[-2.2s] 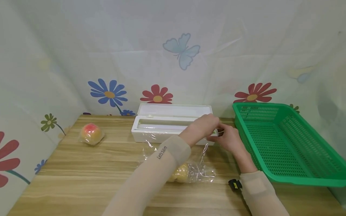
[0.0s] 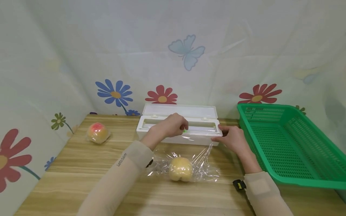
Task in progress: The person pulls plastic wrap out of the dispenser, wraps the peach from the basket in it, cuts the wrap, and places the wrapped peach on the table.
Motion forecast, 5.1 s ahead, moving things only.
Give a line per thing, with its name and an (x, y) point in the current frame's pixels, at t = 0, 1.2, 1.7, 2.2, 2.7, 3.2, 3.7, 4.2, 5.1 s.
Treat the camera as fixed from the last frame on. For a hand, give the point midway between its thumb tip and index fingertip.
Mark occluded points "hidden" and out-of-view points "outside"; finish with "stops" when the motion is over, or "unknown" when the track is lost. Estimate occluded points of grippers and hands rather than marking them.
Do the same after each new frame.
sheet of clear plastic wrap: (183, 160) (183, 160) (183, 160) (183, 160) (183, 160) (180, 167) stops
small green cutter slider: (184, 131) hidden hidden hidden hidden (139, 128) stops
left hand: (186, 130) (162, 129) (155, 128) (147, 128) (158, 131) (184, 165) (188, 164) (187, 161) (185, 157)

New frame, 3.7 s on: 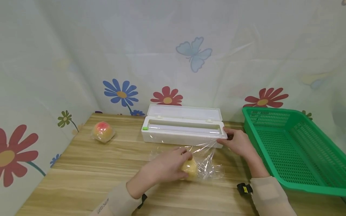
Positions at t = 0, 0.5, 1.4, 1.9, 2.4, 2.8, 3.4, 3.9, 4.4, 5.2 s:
yellow and red peach: (188, 169) (187, 168) (185, 165) (185, 162) stops
sheet of clear plastic wrap: (192, 164) (192, 165) (191, 164) (190, 162) (190, 162) (189, 160) (188, 160) (186, 162) (184, 161) (183, 161)
left hand: (193, 166) (192, 163) (189, 158) (189, 155) (188, 156) (188, 158) (186, 155) (186, 153) (186, 156) (185, 157)
right hand: (221, 133) (221, 133) (219, 133) (223, 126) (213, 131) (203, 144) (199, 154) (192, 161) (193, 159) (190, 160)

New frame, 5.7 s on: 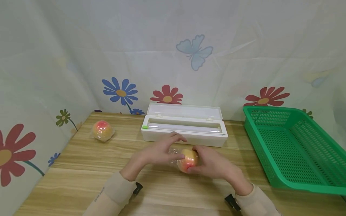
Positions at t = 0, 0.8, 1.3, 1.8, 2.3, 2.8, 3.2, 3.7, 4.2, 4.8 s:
yellow and red peach: (188, 161) (191, 155) (192, 149) (189, 149) (189, 148) stops
sheet of clear plastic wrap: (185, 160) (191, 156) (194, 153) (190, 150) (187, 146) stops
left hand: (188, 149) (183, 154) (184, 140) (181, 136) (181, 132) (180, 131) (180, 132) (180, 131) (182, 129) (187, 134)
right hand: (192, 161) (194, 154) (196, 149) (193, 149) (192, 148) stops

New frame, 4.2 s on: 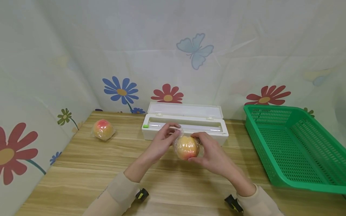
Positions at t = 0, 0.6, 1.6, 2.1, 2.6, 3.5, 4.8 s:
yellow and red peach: (187, 148) (187, 147) (186, 147) (186, 150) (186, 149) (182, 138) (184, 139)
sheet of clear plastic wrap: (186, 146) (187, 146) (187, 147) (188, 152) (188, 150) (187, 137) (186, 138)
left hand: (182, 128) (187, 133) (192, 146) (192, 148) (190, 143) (185, 134) (187, 134)
right hand: (191, 148) (191, 146) (189, 145) (189, 146) (190, 143) (197, 141) (197, 132)

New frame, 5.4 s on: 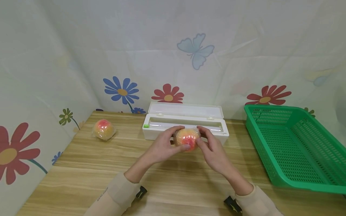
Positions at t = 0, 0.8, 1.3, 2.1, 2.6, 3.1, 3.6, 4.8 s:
right hand: (197, 132) (193, 139) (191, 140) (191, 139) (191, 140) (192, 136) (195, 133) (200, 131)

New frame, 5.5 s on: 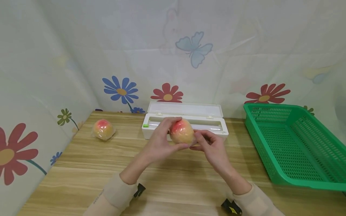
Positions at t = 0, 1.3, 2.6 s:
yellow and red peach: (182, 132) (137, 133) hidden
sheet of clear plastic wrap: (182, 132) (137, 134) hidden
left hand: (188, 132) (144, 131) unknown
right hand: (196, 132) (204, 130) unknown

